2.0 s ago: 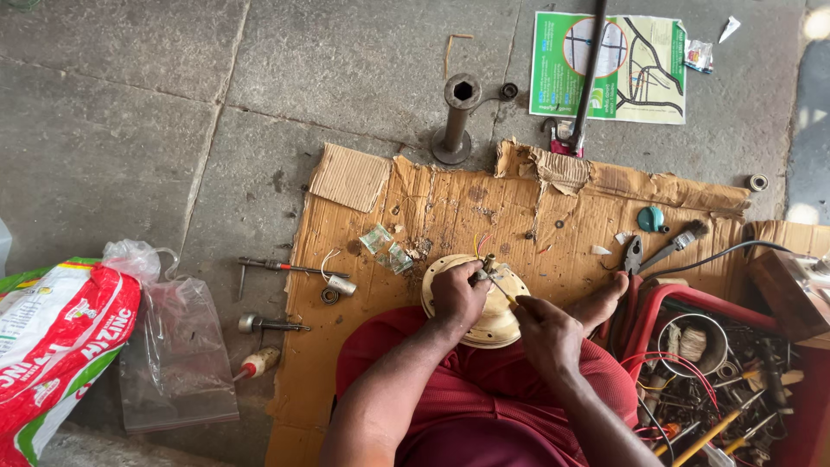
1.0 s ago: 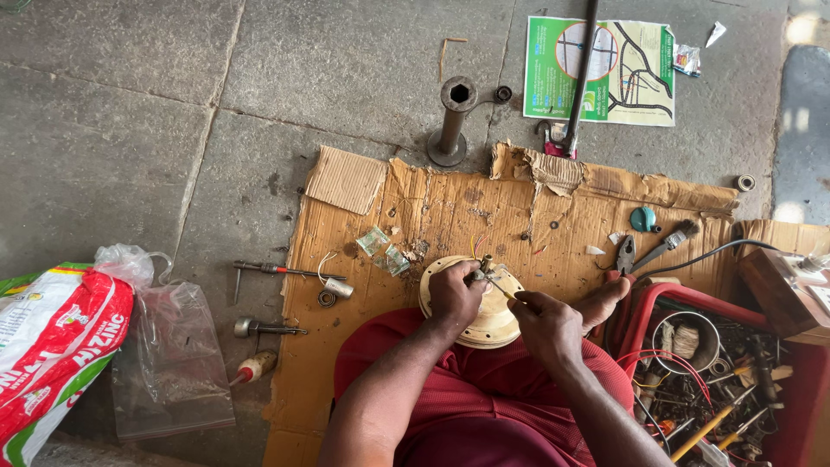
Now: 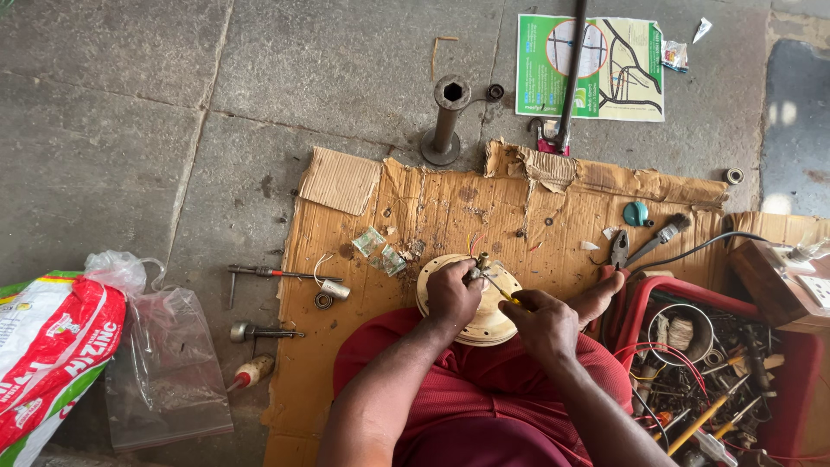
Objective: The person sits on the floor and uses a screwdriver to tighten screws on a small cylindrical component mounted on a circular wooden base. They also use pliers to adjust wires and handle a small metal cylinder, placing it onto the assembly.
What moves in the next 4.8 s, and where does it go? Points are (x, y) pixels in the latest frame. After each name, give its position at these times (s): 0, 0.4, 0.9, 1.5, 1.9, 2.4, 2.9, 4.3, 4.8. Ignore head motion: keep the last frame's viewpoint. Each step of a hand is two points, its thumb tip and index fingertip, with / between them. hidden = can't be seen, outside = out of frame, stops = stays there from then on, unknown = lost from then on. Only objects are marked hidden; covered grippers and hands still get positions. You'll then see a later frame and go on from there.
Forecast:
right hand: (505, 306)/(519, 296) (512, 296)/(518, 292) (510, 306)/(517, 299) (505, 306)/(512, 292) (502, 308)/(508, 290) (503, 297)/(500, 297) (506, 294)/(495, 303) (499, 290)/(493, 302) (493, 302)/(507, 290)

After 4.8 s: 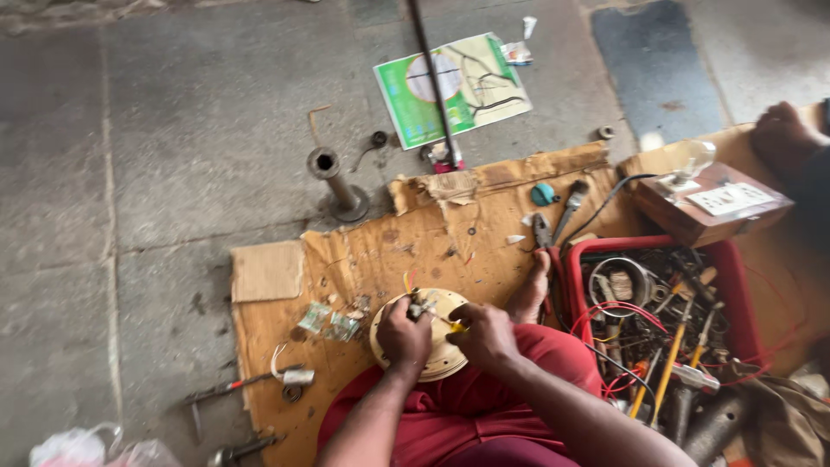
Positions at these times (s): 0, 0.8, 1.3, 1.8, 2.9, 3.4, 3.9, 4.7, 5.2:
right hand: (444, 330)/(453, 313) (449, 327)/(458, 311) (452, 319)/(451, 334) (447, 329)/(446, 322) (453, 333)/(440, 317) (451, 331)/(445, 320) (455, 312)/(443, 314) (450, 335)/(440, 321) (449, 334)/(441, 322)

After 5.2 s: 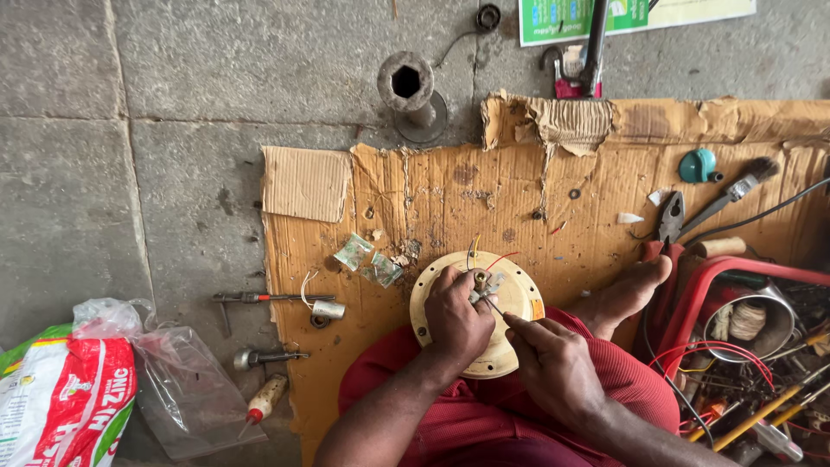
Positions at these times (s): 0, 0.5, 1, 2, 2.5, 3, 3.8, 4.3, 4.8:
yellow-handled screwdriver: (506, 318) (507, 322) (511, 320) (504, 321) (506, 312) (544, 252) (546, 346) (598, 275) (598, 285)
left hand: (487, 297)/(481, 279) (483, 297)/(477, 282) (483, 296)/(476, 284) (479, 297)/(476, 282) (473, 295)/(473, 278) (476, 288)/(462, 263) (346, 246)/(336, 241) (256, 306)/(261, 303) (312, 299)/(302, 304)
right hand: (512, 337)/(507, 316) (521, 325)/(509, 322) (510, 328)/(504, 313) (508, 331)/(506, 315) (511, 316)/(504, 312) (517, 276)/(528, 269) (515, 362)/(501, 348) (560, 271)/(572, 257) (571, 274)/(569, 275)

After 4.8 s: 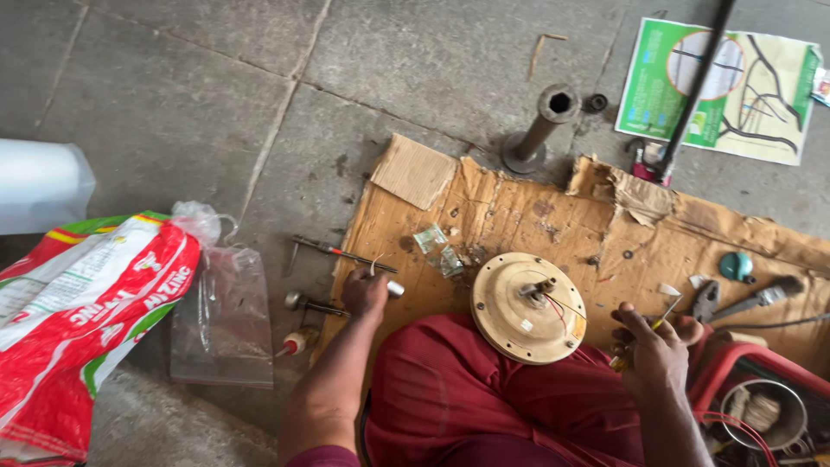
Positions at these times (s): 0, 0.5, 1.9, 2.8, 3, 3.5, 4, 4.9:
yellow-handled screwdriver: (651, 328) (535, 347) (566, 288) (566, 295) (567, 295) (601, 304) (603, 306) (586, 338)
small silver cylindrical capacitor with wires: (390, 287) (508, 344) (508, 302) (528, 268) (527, 274) (542, 277) stops
left hand: (383, 274)/(372, 276) (499, 323)/(505, 317) (500, 308)/(506, 305) (525, 276)/(521, 282) (525, 287)/(523, 286) (505, 309)/(508, 305) (507, 303)/(511, 291) (554, 319)/(557, 313)
right hand: (630, 312)/(625, 315) (508, 347)/(500, 351) (542, 266)/(535, 282) (546, 271)/(537, 284) (545, 271)/(537, 281) (574, 295)/(569, 288) (577, 299)/(575, 291) (568, 325)/(563, 321)

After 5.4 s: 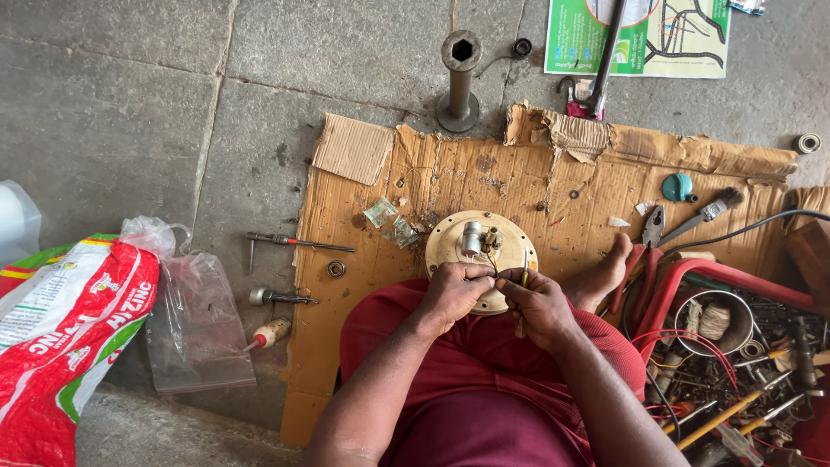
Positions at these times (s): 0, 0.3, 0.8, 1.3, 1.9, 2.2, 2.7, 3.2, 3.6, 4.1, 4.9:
yellow-handled screwdriver: (523, 291) (526, 289) (524, 292) (530, 287) (522, 291) (525, 305) (528, 293) (535, 299) (533, 286) (528, 267) (526, 274)
left hand: (492, 282)/(495, 272) (494, 279)/(500, 272) (498, 279)/(505, 272) (502, 282)/(507, 274) (503, 285)/(507, 277) (501, 284)/(506, 274) (507, 284)/(510, 276) (504, 284)/(509, 276) (506, 280)/(509, 272) (505, 264)/(513, 261) (493, 258)/(503, 254)
right hand: (503, 283)/(500, 282) (502, 280)/(500, 280) (511, 278)/(505, 280) (521, 286)/(522, 273) (514, 287)/(517, 283) (514, 277)/(509, 285) (514, 290)/(516, 278) (517, 277)/(513, 282) (516, 287)/(520, 271) (513, 260)/(519, 262) (511, 253)/(510, 269)

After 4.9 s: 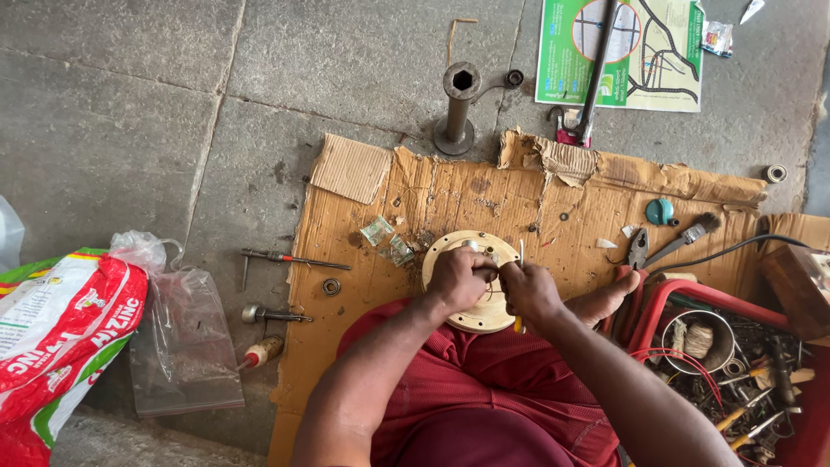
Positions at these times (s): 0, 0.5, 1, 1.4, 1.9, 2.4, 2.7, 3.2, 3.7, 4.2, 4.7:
round cream fan motor housing: (475, 282) (475, 282) (475, 282) (475, 282) (475, 282) (475, 282) (475, 282) (475, 282) (475, 282) (485, 282) (494, 273)
yellow-handled screwdriver: (520, 287) (533, 275) (521, 273) (541, 284) (536, 281) (535, 291) (524, 290) (522, 287) (523, 289) stops
small silver cylindrical capacitor with wires: (469, 248) (469, 248) (469, 248) (469, 248) (469, 248) (469, 248) (469, 248) (469, 248) (469, 253) (488, 246) (493, 237)
left hand: (488, 271)/(498, 267) (497, 270)/(497, 264) (499, 275)/(497, 272) (497, 274)/(495, 268) (497, 273)/(495, 269) (492, 270)/(490, 261) (491, 271)/(490, 262) (492, 272)/(489, 264) (491, 269)/(487, 253) (487, 256)/(487, 249) (476, 254)/(478, 243)
right hand: (505, 266)/(504, 282) (516, 254)/(512, 263) (505, 261)/(516, 274) (528, 254)/(518, 273) (511, 275)/(510, 268) (521, 264)/(512, 262) (513, 262)/(506, 265) (507, 264)/(500, 266) (507, 259)/(501, 260) (536, 283)/(533, 275) (529, 297)/(526, 286)

